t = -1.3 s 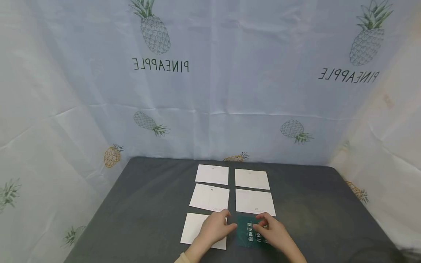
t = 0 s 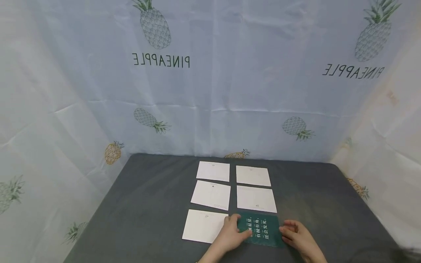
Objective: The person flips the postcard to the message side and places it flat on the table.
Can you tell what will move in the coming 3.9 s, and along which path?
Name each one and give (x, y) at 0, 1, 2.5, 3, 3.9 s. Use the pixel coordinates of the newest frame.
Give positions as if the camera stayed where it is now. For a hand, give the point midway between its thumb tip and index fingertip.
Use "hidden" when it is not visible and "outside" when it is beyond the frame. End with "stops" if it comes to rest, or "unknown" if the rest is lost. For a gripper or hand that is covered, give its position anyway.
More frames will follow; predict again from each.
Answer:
left hand: (247, 227) (242, 218) (241, 221) (238, 228) (240, 231)

